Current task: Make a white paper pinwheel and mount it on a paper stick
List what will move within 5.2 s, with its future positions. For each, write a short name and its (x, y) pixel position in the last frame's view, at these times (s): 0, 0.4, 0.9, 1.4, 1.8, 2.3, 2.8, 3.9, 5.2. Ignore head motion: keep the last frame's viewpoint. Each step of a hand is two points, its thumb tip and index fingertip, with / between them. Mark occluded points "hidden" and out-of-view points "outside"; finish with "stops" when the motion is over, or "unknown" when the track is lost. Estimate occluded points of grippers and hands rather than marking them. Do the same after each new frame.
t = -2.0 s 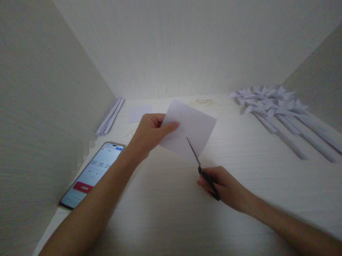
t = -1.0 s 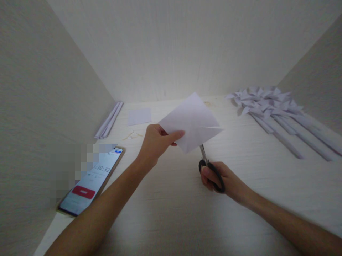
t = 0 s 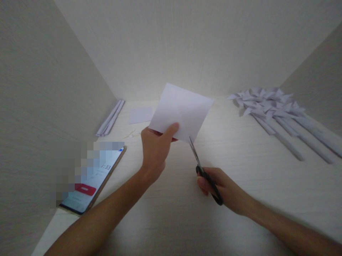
left hand: (179, 124)/(176, 122) (181, 125)/(178, 125) (182, 127)/(179, 126) stops

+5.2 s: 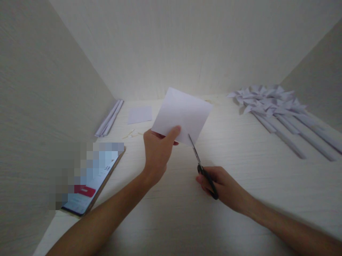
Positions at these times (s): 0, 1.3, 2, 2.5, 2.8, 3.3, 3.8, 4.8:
square sheet of white paper: (182, 117) (189, 121) (191, 126) (190, 126) (190, 125) (189, 126) (193, 127) (179, 114)
left hand: (180, 128)/(178, 128) (185, 131)/(183, 134) (187, 134)/(183, 135) (187, 134)/(183, 135) (186, 134)/(182, 135) (178, 124)/(176, 128) (196, 141)/(192, 135) (188, 129)/(180, 115)
right hand: (193, 177)/(206, 188) (193, 176)/(205, 187) (194, 176)/(207, 187) (193, 175)/(206, 187) (193, 174)/(205, 187) (194, 175)/(206, 188) (200, 167)/(207, 185) (198, 173)/(208, 188)

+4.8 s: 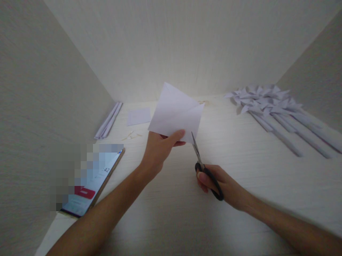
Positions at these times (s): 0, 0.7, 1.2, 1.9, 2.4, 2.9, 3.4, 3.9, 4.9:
square sheet of white paper: (176, 115) (177, 116) (177, 116) (179, 115) (178, 115) (179, 114) (179, 114) (182, 117) (189, 124)
left hand: (186, 130)/(178, 116) (186, 130)/(178, 115) (186, 130)/(179, 116) (187, 130)/(178, 115) (187, 130)/(179, 116) (187, 130)/(179, 116) (186, 131)/(178, 116) (190, 132)/(183, 120) (194, 140)/(190, 137)
right hand: (196, 172)/(206, 187) (195, 173)/(206, 187) (194, 174)/(204, 186) (193, 180)/(204, 189) (193, 178)/(199, 188) (193, 176)/(201, 189) (193, 175)/(202, 188) (193, 175)/(205, 188) (194, 170)/(204, 185)

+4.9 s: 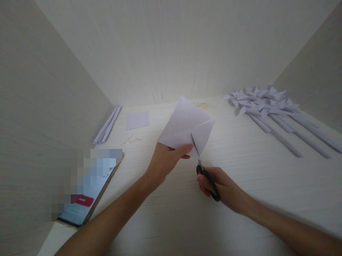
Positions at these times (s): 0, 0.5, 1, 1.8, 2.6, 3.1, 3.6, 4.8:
square sheet of white paper: (188, 128) (188, 128) (187, 128) (187, 128) (188, 128) (187, 128) (188, 129) (178, 122)
left hand: (194, 144)/(190, 140) (194, 143)/(191, 138) (194, 143)/(191, 139) (195, 144)/(190, 133) (194, 143)/(190, 134) (195, 143)/(190, 138) (179, 131)/(176, 135) (181, 132)/(178, 129)
right hand: (195, 175)/(206, 189) (194, 175)/(205, 188) (194, 175)/(206, 188) (194, 175)/(206, 190) (195, 175)/(206, 189) (194, 175)/(206, 188) (196, 173)/(207, 188) (199, 168)/(207, 189)

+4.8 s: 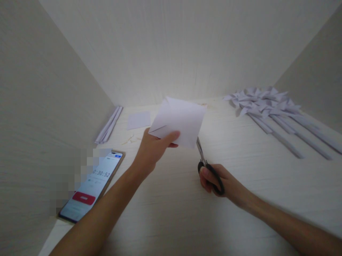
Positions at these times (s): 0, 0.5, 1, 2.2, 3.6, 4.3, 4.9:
black-handled scissors: (206, 164) (203, 170) stops
right hand: (199, 167)/(208, 188) (197, 177)/(208, 191) (196, 177)/(208, 190) (194, 180)/(206, 192) stops

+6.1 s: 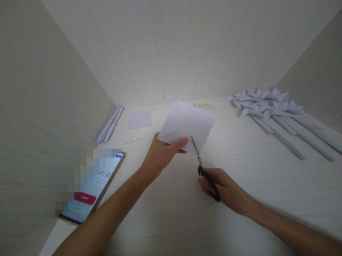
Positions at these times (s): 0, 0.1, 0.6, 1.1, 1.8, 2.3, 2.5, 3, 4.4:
square sheet of white paper: (187, 128) (187, 128) (186, 129) (186, 128) (190, 131) (190, 131) (184, 127) (184, 125) (173, 144)
black-handled scissors: (203, 169) (203, 169) (202, 168) (202, 168) (203, 168) (203, 167) (202, 167) (204, 167) (218, 148)
left hand: (190, 137)/(189, 135) (190, 137)/(189, 135) (189, 138)/(188, 135) (189, 139)/(189, 135) (192, 142)/(191, 140) (192, 142)/(191, 139) (187, 137)/(185, 135) (181, 127)/(181, 129) (185, 150)/(183, 155)
right hand: (195, 180)/(207, 191) (195, 179)/(207, 191) (195, 178)/(206, 190) (195, 178)/(206, 190) (195, 177)/(207, 190) (196, 176)/(208, 191) (195, 176)/(207, 192) (200, 175)/(202, 190) (194, 159)/(194, 158)

